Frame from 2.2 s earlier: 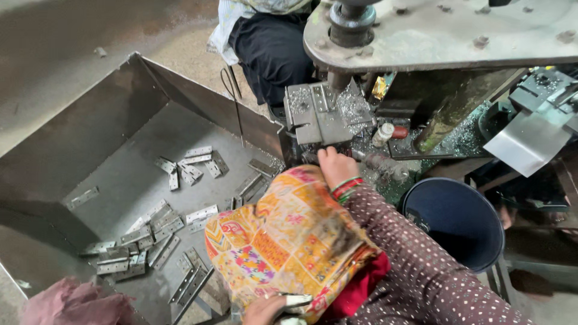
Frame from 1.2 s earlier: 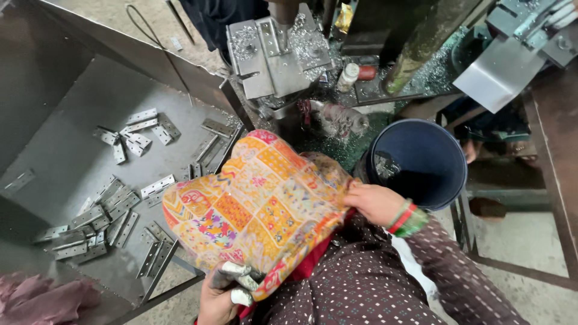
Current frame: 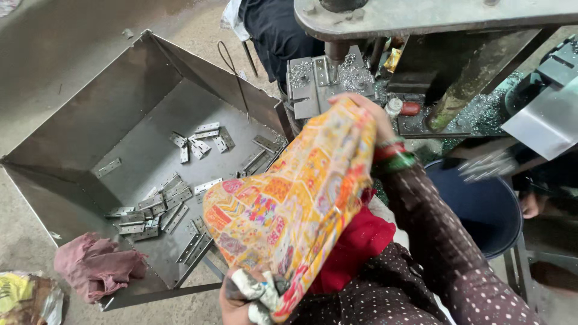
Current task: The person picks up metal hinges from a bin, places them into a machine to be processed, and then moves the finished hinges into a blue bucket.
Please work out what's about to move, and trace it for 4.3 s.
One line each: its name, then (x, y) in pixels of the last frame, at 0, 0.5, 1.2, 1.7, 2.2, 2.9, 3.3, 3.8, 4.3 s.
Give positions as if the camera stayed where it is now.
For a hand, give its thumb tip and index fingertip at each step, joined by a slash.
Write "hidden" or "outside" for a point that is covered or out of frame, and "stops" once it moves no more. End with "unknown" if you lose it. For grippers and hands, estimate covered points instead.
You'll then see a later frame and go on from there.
orange patterned cloth: (289, 203) (372, 232) (330, 225) (329, 213) (318, 215) stops
left hand: (249, 284)/(242, 264) (335, 324)/(346, 291) (300, 226)/(308, 219) (286, 223)/(295, 217) (195, 210)/(177, 217) (202, 195)/(185, 191) (209, 209)/(191, 206) (231, 222)/(222, 214) (203, 226)/(195, 216)
right hand: (350, 105)/(333, 100) (492, 223)/(494, 206) (457, 305)/(450, 278) (390, 251)/(383, 237) (361, 209)/(356, 201) (370, 200)/(370, 197) (403, 218)/(402, 219) (405, 230)/(403, 219) (397, 233)/(392, 216)

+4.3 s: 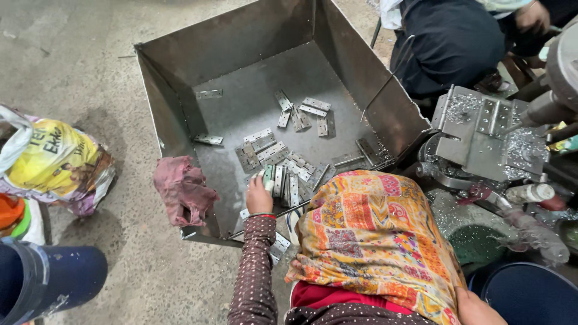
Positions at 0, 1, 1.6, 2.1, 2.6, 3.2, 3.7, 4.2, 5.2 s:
drill press lever handle: (533, 233) (533, 233) (491, 211) (491, 212) (468, 239) (456, 244) (463, 241) (462, 242) (476, 230)
steel hinge: (269, 177) (301, 182) (474, 146) (478, 153) (480, 136) (477, 136) (482, 124) (484, 121) (503, 180)
left hand: (264, 189)/(261, 176) (290, 199)/(289, 188) (440, 171)/(456, 150) (456, 185)/(454, 172) (460, 164)/(455, 155) (463, 160)/(455, 155) (460, 154)/(458, 149) (458, 151)/(457, 148) (469, 185)/(475, 175)
right hand: (452, 300)/(453, 279) (500, 257)/(501, 244) (482, 207)/(496, 209) (476, 212)/(494, 214) (457, 242)/(479, 242) (447, 240)/(466, 244) (451, 237)/(465, 243) (452, 241)/(466, 246) (463, 235)/(481, 240)

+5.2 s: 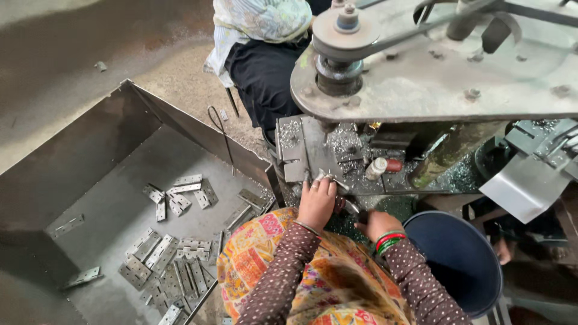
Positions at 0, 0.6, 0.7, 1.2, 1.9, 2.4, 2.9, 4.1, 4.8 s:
drill press lever handle: (361, 217) (361, 217) (361, 220) (362, 233) (364, 228) (364, 221) (372, 226) (367, 214) (370, 215)
steel hinge: (336, 181) (315, 165) (322, 168) (315, 152) (314, 147) (312, 138) stops
steel hinge: hidden hidden hidden hidden hidden hidden hidden (191, 273) (207, 238)
left hand: (330, 190)/(330, 180) (316, 178)/(302, 166) (326, 188)/(318, 172) (326, 164)/(316, 158) (320, 164)/(316, 159) (319, 165)/(316, 163) (308, 190)/(309, 179) (189, 278)/(185, 279) (209, 251)/(200, 245)
right hand: (357, 225)/(372, 221) (357, 226)/(370, 223) (357, 227)/(368, 223) (356, 231)/(369, 229) (357, 234)/(371, 230) (358, 231)/(370, 228) (363, 232)/(382, 230) (360, 222)/(377, 218) (362, 224)/(379, 219)

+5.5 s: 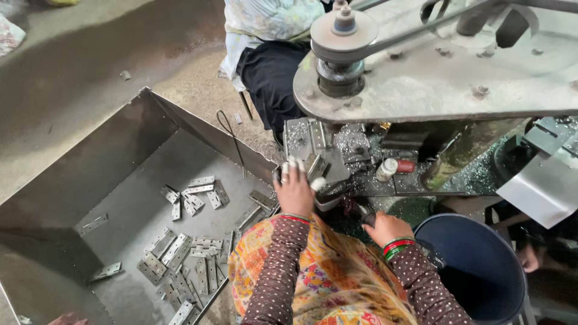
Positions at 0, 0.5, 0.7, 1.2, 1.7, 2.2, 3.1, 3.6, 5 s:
steel hinge: (317, 169) (325, 156) (322, 153) (324, 146) (320, 141) (318, 135) (328, 168) (320, 161) (322, 143)
left hand: (312, 182)/(300, 162) (331, 172)/(326, 165) (329, 172)/(324, 163) (330, 165)/(327, 157) (325, 162)/(324, 158) (325, 156)/(324, 156) (332, 177)/(328, 168) (330, 179)/(315, 166) (326, 170)/(326, 168)

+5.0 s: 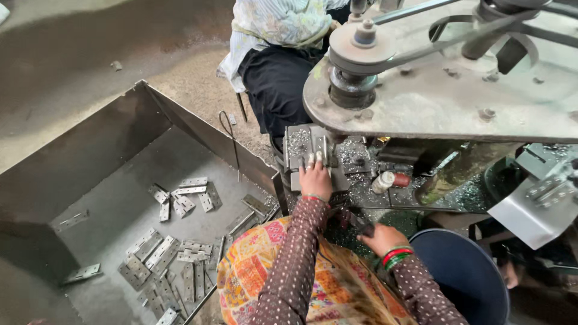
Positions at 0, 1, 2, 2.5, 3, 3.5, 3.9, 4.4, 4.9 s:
drill press lever handle: (367, 229) (377, 231) (372, 231) (368, 235) (369, 235) (369, 234) (369, 245) (370, 241) (369, 246)
steel hinge: hidden hidden (235, 219) (337, 186) (328, 169) (327, 161) (324, 160) (324, 153) (325, 153)
left hand: (324, 176)/(324, 174) (294, 212)/(293, 202) (243, 224)/(224, 211) (354, 203)/(330, 188) (335, 189)/(328, 183) (333, 182)/(328, 176) (331, 183)/(326, 177) (331, 175)/(326, 169) (329, 181)/(325, 176)
right hand: (360, 241)/(372, 241) (368, 238)/(389, 236) (363, 238)/(378, 232) (361, 243)/(379, 239) (362, 243)/(378, 238) (361, 241)/(377, 236) (362, 248)/(376, 245) (365, 244)/(382, 243) (361, 249)/(378, 248)

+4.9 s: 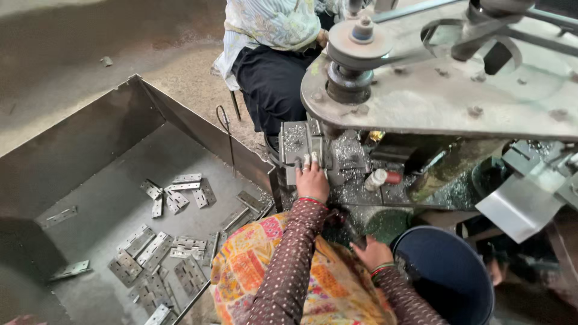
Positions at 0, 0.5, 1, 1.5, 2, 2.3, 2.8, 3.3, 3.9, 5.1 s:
drill press lever handle: (359, 241) (359, 239) (359, 224) (359, 230) (358, 227) (360, 225) (357, 225) (357, 229) (358, 236) (361, 226)
steel hinge: (319, 148) (317, 143) (320, 146) (317, 137) (319, 157) (329, 184) (321, 167) (318, 165) (320, 158) (316, 134)
left hand: (322, 176)/(319, 171) (322, 164)/(318, 161) (344, 206)/(343, 197) (325, 163)/(320, 163) (321, 189)/(319, 190) (333, 201)/(331, 194) (325, 186)/(327, 175) (329, 183)/(322, 178) (325, 179)/(321, 171) (323, 171)/(322, 167)
right hand: (352, 243)/(368, 243) (352, 243)/(361, 240) (355, 236)/(366, 234) (352, 238)/(366, 240) (352, 236)/(365, 236) (352, 234)/(363, 231) (351, 234)/(364, 231) (351, 238)/(366, 235) (351, 242)/(364, 239) (354, 232)/(371, 232)

